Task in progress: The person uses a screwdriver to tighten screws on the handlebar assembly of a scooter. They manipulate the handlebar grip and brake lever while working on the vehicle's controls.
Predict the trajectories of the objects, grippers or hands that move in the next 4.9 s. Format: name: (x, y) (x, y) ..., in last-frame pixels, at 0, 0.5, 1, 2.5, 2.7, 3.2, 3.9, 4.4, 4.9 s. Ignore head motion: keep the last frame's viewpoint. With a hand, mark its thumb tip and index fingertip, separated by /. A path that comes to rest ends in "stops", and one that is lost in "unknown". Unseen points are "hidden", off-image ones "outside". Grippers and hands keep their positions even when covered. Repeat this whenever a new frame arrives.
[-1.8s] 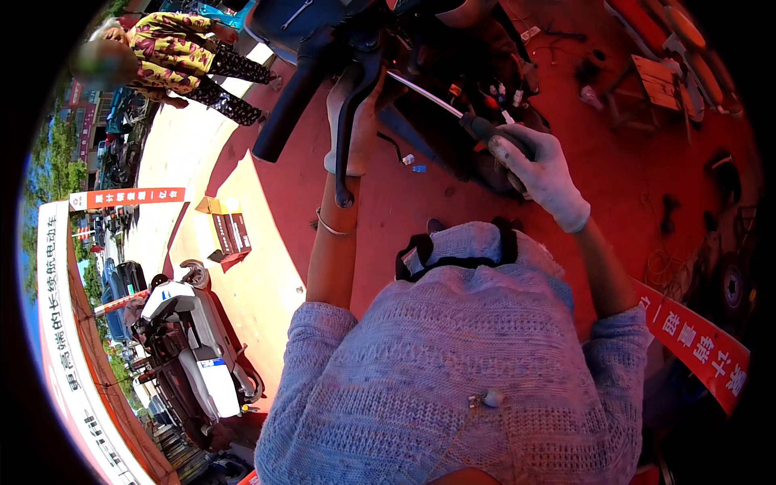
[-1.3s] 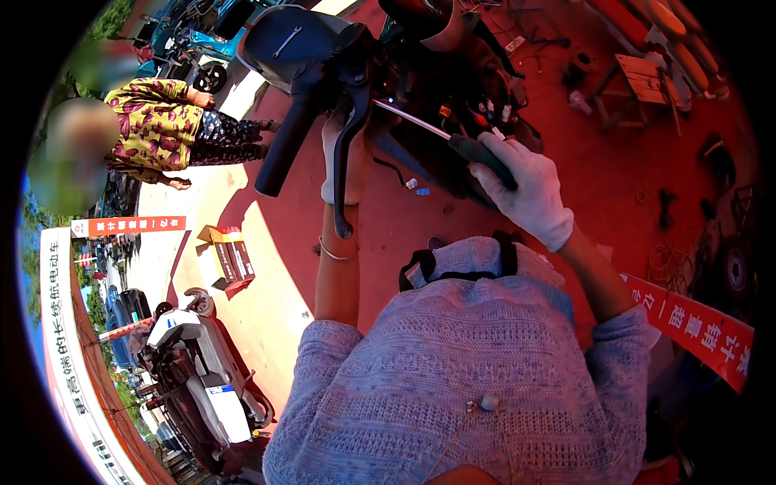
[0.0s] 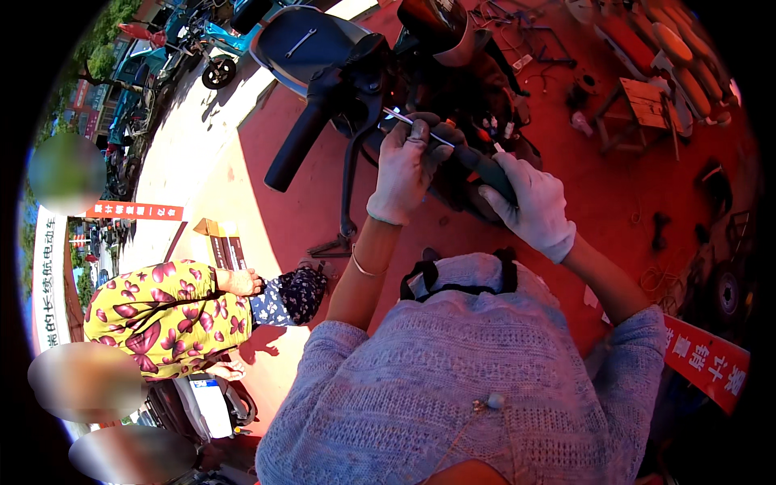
screwdriver with dark green handle: (456, 149) (452, 150) (455, 152) (447, 155) (452, 149) (454, 153) (441, 162) (499, 194) (556, 227)
left hand: (420, 123)/(433, 119) (412, 125)/(429, 117) (417, 125)/(432, 116) (427, 128)/(439, 132) (453, 158)/(485, 130) (478, 132)/(493, 160) (470, 146)/(483, 158) (409, 162)/(399, 158) (364, 135)/(355, 125)
right hand: (483, 186)/(489, 165) (498, 164)/(485, 184) (502, 153)/(483, 167) (479, 177)/(477, 185) (479, 180)/(485, 176) (488, 180)/(486, 187) (478, 172)/(478, 198) (542, 203)/(530, 229) (572, 246)/(557, 258)

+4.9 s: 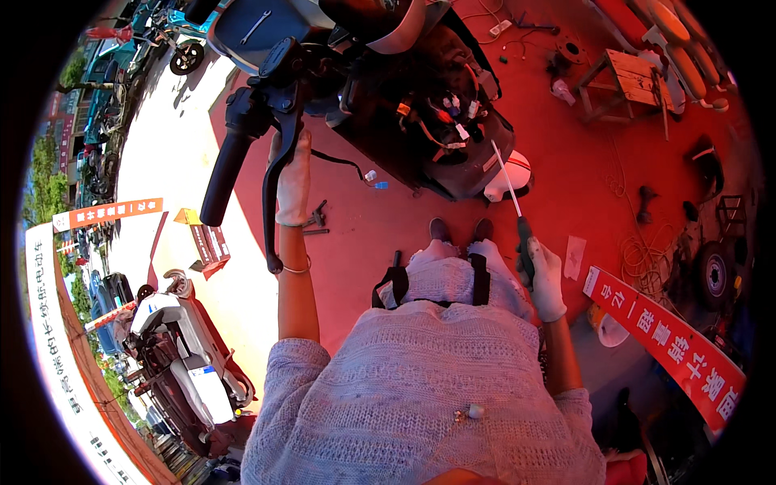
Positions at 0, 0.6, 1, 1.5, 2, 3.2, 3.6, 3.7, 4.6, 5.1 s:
screwdriver with dark green handle: (519, 216) (380, 177) (374, 168) (380, 168) (381, 160) (503, 232) (527, 276) (522, 285) hidden hidden
black cable with white and blue connectors: (339, 160) (339, 160) (339, 160) (339, 160) (339, 160) (339, 160) (332, 162) (346, 177) (345, 155) (316, 141)
left hand: (304, 134)/(296, 122) (309, 131)/(310, 115) (302, 116)/(307, 104) (301, 117)/(304, 105) (358, 164)/(389, 131) (313, 174)/(291, 162) (342, 159)/(342, 159) (354, 168)/(359, 174) (328, 170)/(333, 158) (347, 130)/(354, 107)
right hand: (534, 238)/(520, 249) (409, 208)/(406, 197) (402, 197)/(398, 187) (407, 195)/(402, 186) (407, 193)/(412, 169) (513, 254)/(515, 254) (526, 285)/(532, 292) (522, 264)/(533, 265) (394, 125)/(397, 129) (353, 117)/(353, 123)

